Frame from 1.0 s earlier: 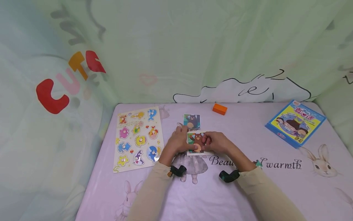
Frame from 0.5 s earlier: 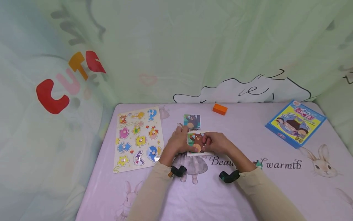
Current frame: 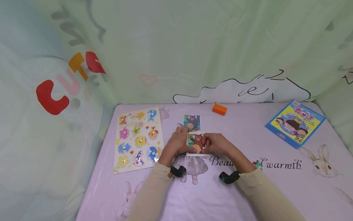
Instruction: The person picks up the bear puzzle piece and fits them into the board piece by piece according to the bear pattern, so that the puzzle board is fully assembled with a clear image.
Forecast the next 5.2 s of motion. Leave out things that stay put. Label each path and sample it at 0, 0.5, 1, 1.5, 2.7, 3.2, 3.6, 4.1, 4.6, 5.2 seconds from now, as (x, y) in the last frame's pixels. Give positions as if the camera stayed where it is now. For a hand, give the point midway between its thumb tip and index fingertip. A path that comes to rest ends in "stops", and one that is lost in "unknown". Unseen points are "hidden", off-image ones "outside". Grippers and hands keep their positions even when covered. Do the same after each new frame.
teal jigsaw puzzle piece: (258, 165) (258, 165) (258, 165) (258, 165) (255, 159) (249, 150) (237, 148) (220, 146) (208, 146) (208, 146)
right hand: (210, 147) (211, 147) (225, 146) (251, 155) (262, 159) (255, 151) (243, 148) (228, 146) (217, 145) (216, 145)

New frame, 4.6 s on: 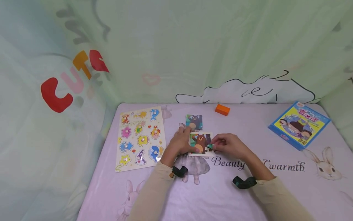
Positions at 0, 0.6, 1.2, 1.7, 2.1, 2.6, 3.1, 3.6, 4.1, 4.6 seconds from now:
left hand: (203, 138) (204, 138) (203, 138) (203, 138) (203, 135) (214, 144) (214, 145) stops

